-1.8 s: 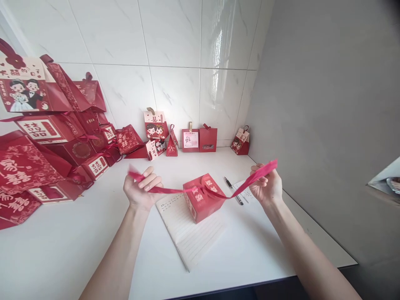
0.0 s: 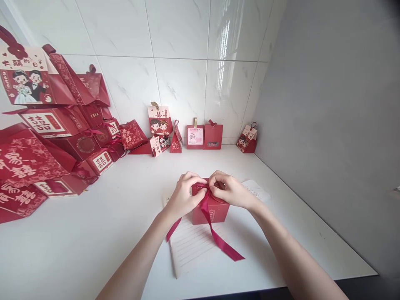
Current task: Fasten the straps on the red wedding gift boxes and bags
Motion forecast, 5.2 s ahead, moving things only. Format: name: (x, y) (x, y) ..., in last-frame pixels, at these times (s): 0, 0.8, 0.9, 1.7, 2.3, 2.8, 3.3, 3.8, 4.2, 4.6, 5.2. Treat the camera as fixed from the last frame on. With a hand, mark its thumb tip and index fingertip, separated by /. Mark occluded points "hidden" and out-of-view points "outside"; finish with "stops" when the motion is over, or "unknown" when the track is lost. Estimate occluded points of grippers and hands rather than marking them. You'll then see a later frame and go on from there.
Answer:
dark red satin ribbon: (207, 197) (212, 198) (211, 197) (214, 187) (208, 172) (214, 185) (214, 189) (212, 186) (212, 186) (212, 186) (212, 171)
left hand: (203, 188)/(208, 186) (205, 192)/(208, 192) (205, 188)/(206, 192) (204, 190)/(206, 192) (193, 177)/(194, 176) (166, 160)/(168, 169) (158, 168)/(161, 169) (192, 176)/(187, 163) (205, 194)/(202, 171) (196, 187)/(200, 175) (200, 188)/(201, 184)
right hand: (214, 190)/(213, 193) (211, 190)/(213, 192) (211, 191)/(212, 192) (220, 186)/(229, 185) (234, 167)/(237, 175) (263, 154)/(258, 162) (230, 162)/(236, 158) (209, 202)/(205, 175) (218, 186)/(208, 177) (219, 190)/(212, 186) (233, 164)/(222, 166)

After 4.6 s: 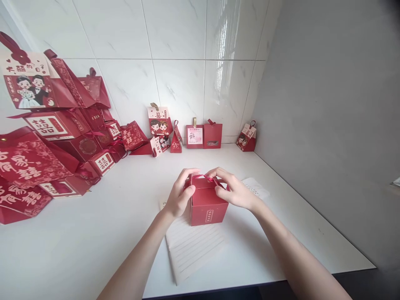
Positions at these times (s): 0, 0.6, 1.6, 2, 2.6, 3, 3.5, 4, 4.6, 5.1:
red wedding gift box: (208, 203) (205, 203) (202, 206) (198, 209) (204, 200) (201, 189) (203, 186) stops
dark red satin ribbon: (204, 177) (211, 169) (299, 181) (355, 189) (293, 208) stops
left hand: (195, 185)/(200, 173) (199, 186)/(201, 182) (199, 184)/(204, 183) (189, 177)/(193, 184) (179, 178)/(185, 179) (185, 188)/(192, 167) (196, 179)/(196, 172) (187, 173)/(177, 196) (181, 179)/(190, 175) (183, 180)/(193, 178)
right hand: (218, 187)/(211, 184) (231, 162)/(221, 164) unknown

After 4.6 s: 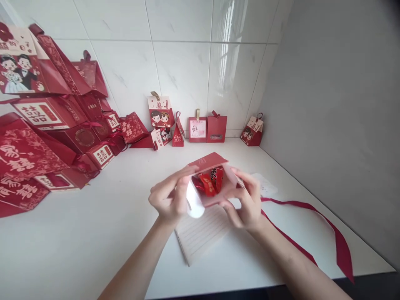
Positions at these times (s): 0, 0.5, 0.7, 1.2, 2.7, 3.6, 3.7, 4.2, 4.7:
red wedding gift box: (209, 182) (211, 180) (209, 181) (213, 207) (218, 190) (211, 191) (211, 191) (218, 196) (218, 198)
left hand: (185, 173)/(195, 169) (188, 174)/(198, 172) (186, 165)/(191, 165) (206, 177)/(215, 177) (194, 195)/(194, 170) (186, 177)/(187, 164) (184, 178)/(185, 163) (204, 192)/(199, 166) (203, 193)/(201, 170)
right hand: (221, 194)/(222, 192) (223, 192)/(224, 192) (223, 182)/(223, 186) (241, 191)/(240, 195) (252, 184)/(243, 181) (242, 169)/(235, 162) (245, 169)/(233, 164) (249, 189)/(240, 176) (253, 194)/(234, 204)

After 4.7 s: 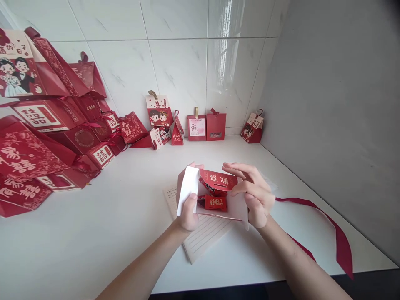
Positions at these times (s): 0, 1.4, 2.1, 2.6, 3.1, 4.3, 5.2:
red wedding gift box: (214, 196) (216, 196) (208, 208) (209, 204) (212, 193) (212, 185) (217, 198)
left hand: (199, 191)/(198, 168) (202, 205)/(203, 174) (187, 167)/(200, 167) unknown
right hand: (249, 191)/(230, 201) (251, 185)/(232, 173) (229, 171)/(223, 170) (227, 165)/(229, 179) (235, 160)/(234, 173) (253, 183)/(234, 191) (254, 201)/(239, 203)

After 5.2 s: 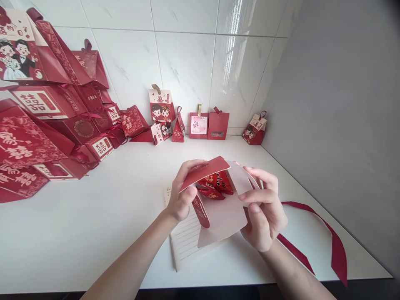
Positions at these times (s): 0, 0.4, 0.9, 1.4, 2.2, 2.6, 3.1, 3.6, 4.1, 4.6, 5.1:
left hand: (194, 182)/(206, 164) (197, 188)/(206, 163) (196, 189)/(207, 164) (196, 188)/(208, 163) (194, 190)/(209, 165) (194, 187)/(209, 165) (193, 189)/(209, 165) (194, 188)/(210, 166) (195, 186)/(210, 166) (197, 168)/(210, 171) (204, 169)/(205, 177)
right hand: (255, 202)/(240, 204) (253, 203)/(238, 203) (254, 203)/(239, 202) (255, 199)/(241, 200) (256, 197)/(242, 198) (255, 197)/(241, 198) (255, 197)/(242, 198) (255, 195)/(241, 196) (254, 196)/(240, 196) (239, 179)/(225, 172) (228, 168)/(222, 188)

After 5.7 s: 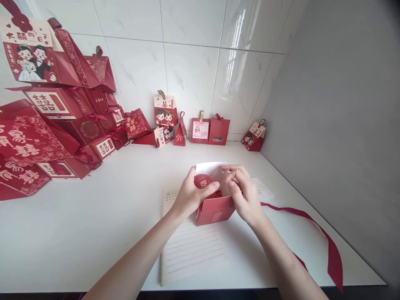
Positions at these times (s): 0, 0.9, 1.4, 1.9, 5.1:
red wedding gift box: (214, 198) (216, 198) (213, 201) (220, 198) outside
left hand: (218, 184)/(209, 174) (191, 180)/(202, 172) (197, 180)/(203, 175) (200, 188)/(216, 174) unknown
right hand: (229, 180)/(226, 187) (232, 170)/(237, 187) (230, 186)/(226, 175) (231, 190)/(225, 182) unknown

